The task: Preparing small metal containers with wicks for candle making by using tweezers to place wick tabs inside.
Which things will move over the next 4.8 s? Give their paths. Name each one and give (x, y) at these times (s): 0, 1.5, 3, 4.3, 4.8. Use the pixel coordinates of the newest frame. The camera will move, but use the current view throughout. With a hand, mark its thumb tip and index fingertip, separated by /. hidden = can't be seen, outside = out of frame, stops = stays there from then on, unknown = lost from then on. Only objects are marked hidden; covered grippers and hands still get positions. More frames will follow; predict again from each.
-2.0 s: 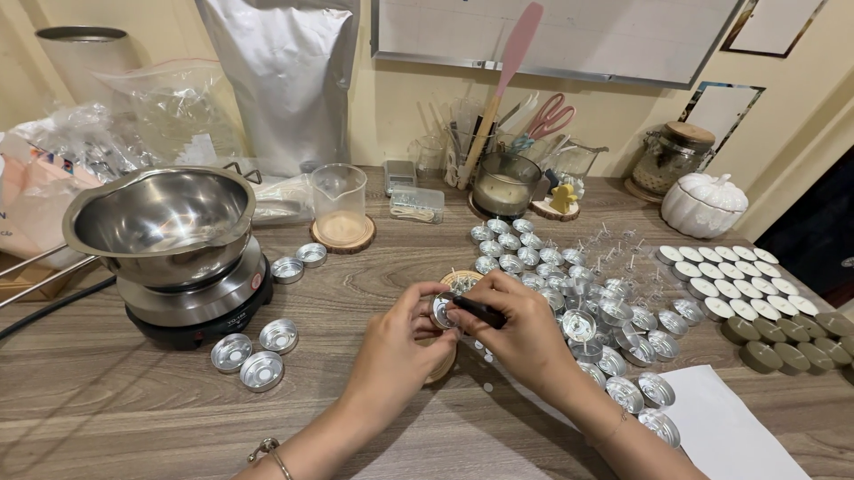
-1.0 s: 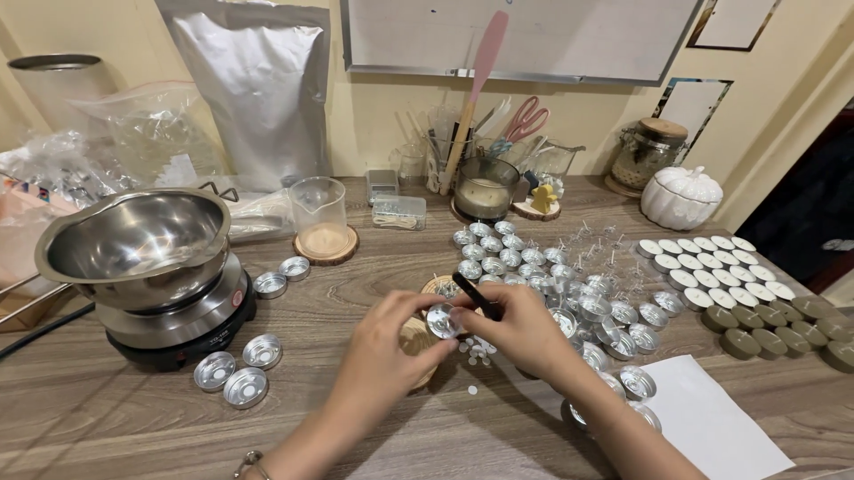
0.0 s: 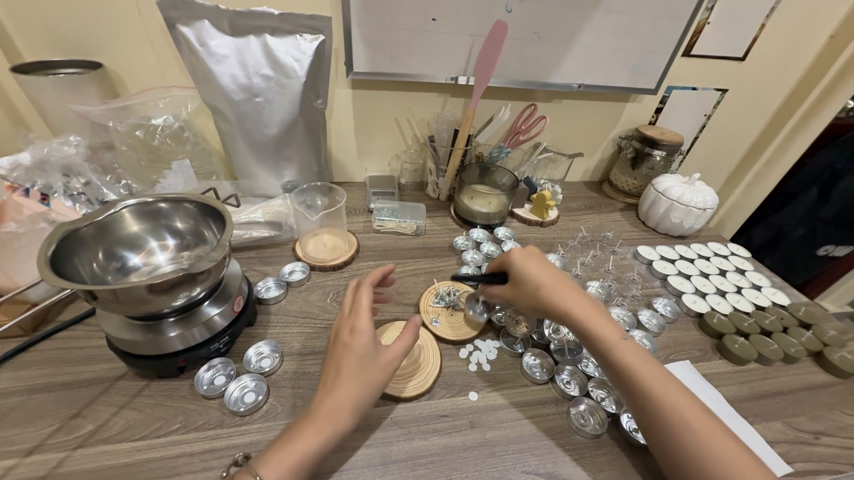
black tweezers: (480, 279) (485, 250) (449, 291) (479, 297) (469, 327)
small metal tealight cup: (263, 357) (263, 357) (417, 319) (411, 301) (409, 304)
left hand: (421, 322)/(389, 266) (413, 319)/(400, 279) (409, 311)/(405, 308) (424, 317)/(409, 276) (420, 321)/(405, 282)
right hand: (485, 289)/(487, 284) (486, 268)/(488, 265) (437, 316)/(424, 302) (471, 309)/(466, 290) (439, 338)/(454, 315)

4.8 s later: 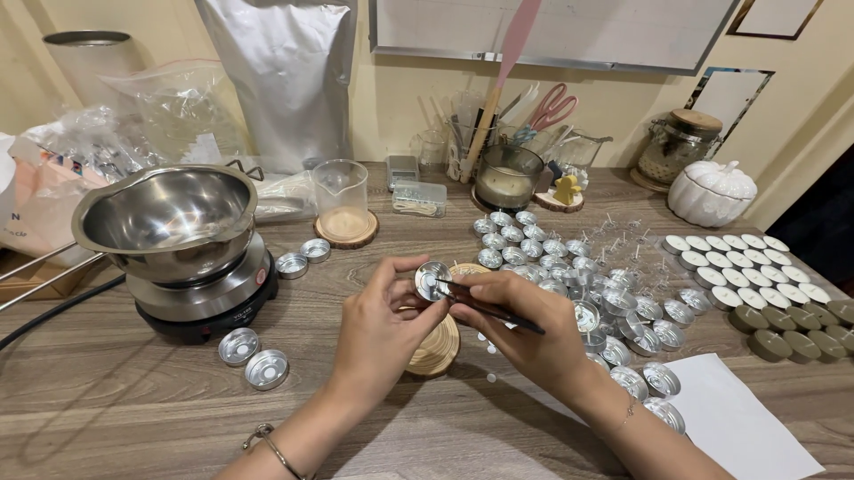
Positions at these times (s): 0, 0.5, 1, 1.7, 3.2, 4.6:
black tweezers: (491, 307) (489, 315) (488, 315) (488, 319) (515, 290) (518, 264)
right hand: (460, 316)/(477, 294) (454, 320)/(469, 301) (455, 318)/(471, 303) (454, 318)/(467, 305) (505, 291)/(499, 298) (494, 265)/(500, 269)

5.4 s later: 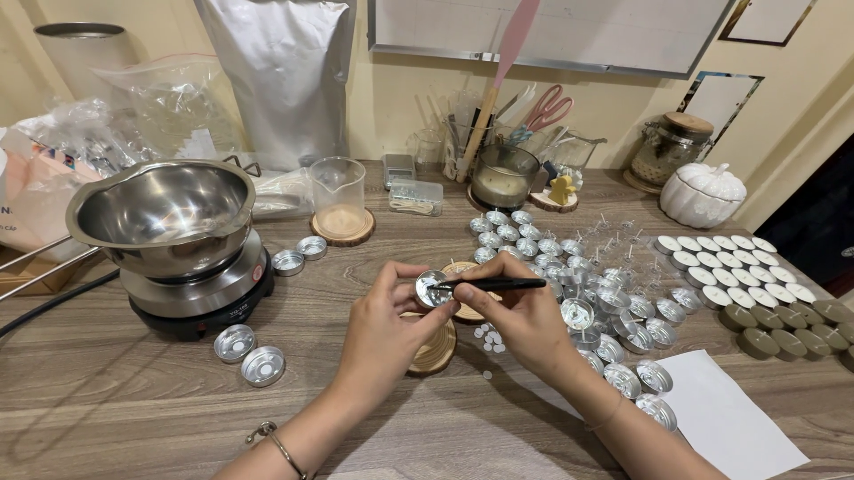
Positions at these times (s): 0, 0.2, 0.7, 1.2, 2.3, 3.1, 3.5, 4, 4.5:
black tweezers: (488, 284) (507, 272) (494, 283) (485, 286) (589, 234) (515, 269) (501, 283) (485, 326) (484, 327)
small metal tealight cup: (434, 289) (431, 285) (451, 300) (446, 310) hidden hidden hidden hidden hidden
small metal tealight cup: (311, 247) (311, 247) (311, 247) (311, 247) (310, 247) (423, 320) (431, 298) stops
candle wick with metal tab: (434, 287) (432, 284) (452, 300) (447, 306) hidden hidden hidden hidden hidden
left hand: (452, 304)/(427, 275) (451, 303)/(428, 274) (461, 322)/(456, 278) (445, 310)/(451, 289) (315, 269)/(307, 267) (436, 344)/(417, 282) (442, 321)/(427, 283) (437, 308)/(431, 257) (441, 313)/(430, 267)
right hand: (464, 290)/(467, 284) (473, 283)/(476, 274) (461, 299)/(457, 301) (455, 307)/(455, 312) (571, 238)/(583, 238) (516, 253)/(488, 280) (472, 297)/(475, 276) (450, 332)/(445, 311) (449, 335)/(445, 312)

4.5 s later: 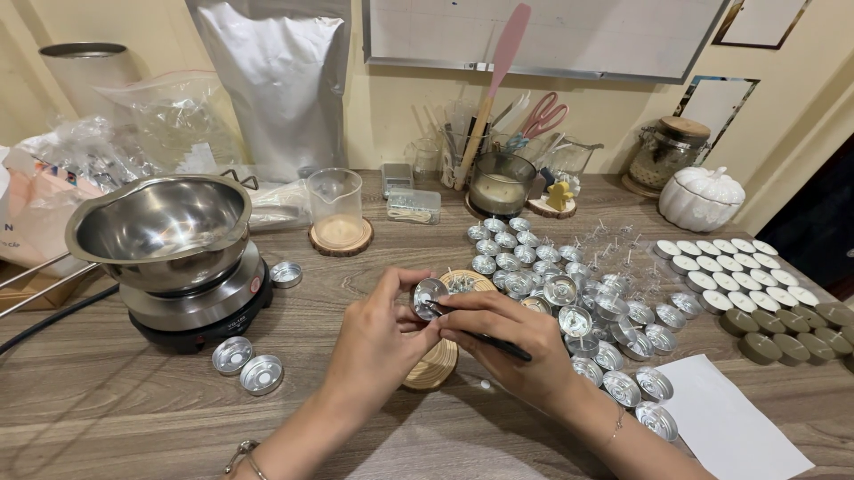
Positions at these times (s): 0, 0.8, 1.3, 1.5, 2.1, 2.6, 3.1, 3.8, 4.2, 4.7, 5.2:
black tweezers: (482, 332) (483, 332) (485, 331) (484, 332) (500, 312) (487, 332) (486, 330) (537, 284) (513, 299) (512, 298) (528, 270)
left hand: (441, 319)/(429, 274) (440, 320)/(428, 281) (441, 320)/(429, 281) (443, 321)/(429, 280) (445, 319)/(432, 284) (443, 323)/(431, 284) (443, 323)/(429, 285) (450, 321)/(427, 287) (445, 324)/(419, 286) (448, 325)/(419, 289) (452, 329)/(446, 281)
right hand: (448, 340)/(443, 318) (449, 337)/(445, 318) (451, 336)/(448, 317) (451, 337)/(445, 318) (466, 318)/(463, 305) (451, 335)/(449, 317) (450, 332)/(448, 316) (515, 290)/(509, 290) (493, 310)/(495, 317) (491, 307)/(493, 312) (513, 274)/(501, 276)

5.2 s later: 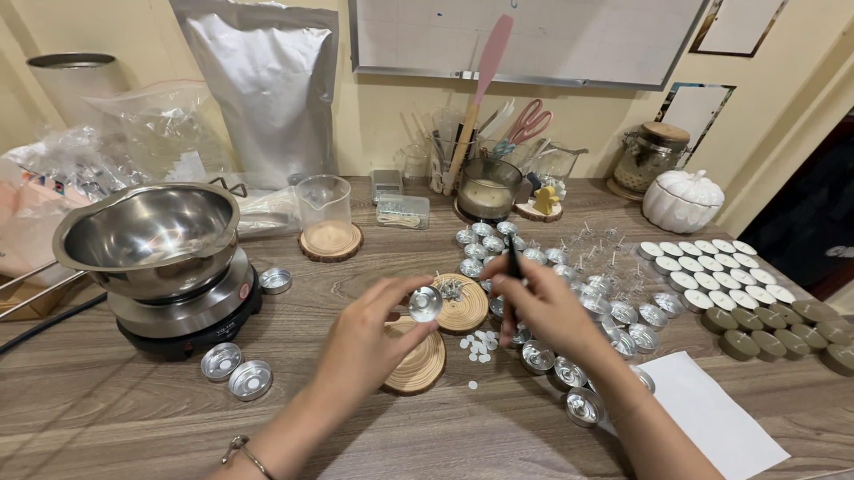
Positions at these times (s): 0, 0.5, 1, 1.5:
black tweezers: (512, 271) (476, 290) (484, 269) (504, 286)
small metal tealight cup: (426, 303) (442, 321) (436, 316) (429, 349)
left hand: (438, 330)/(432, 282) (452, 357)/(439, 304) (445, 347)/(435, 299) (434, 374)/(421, 336)
right hand: (498, 275)/(486, 277) (455, 308)/(454, 320) (468, 288)/(460, 308) (482, 296)/(475, 283)

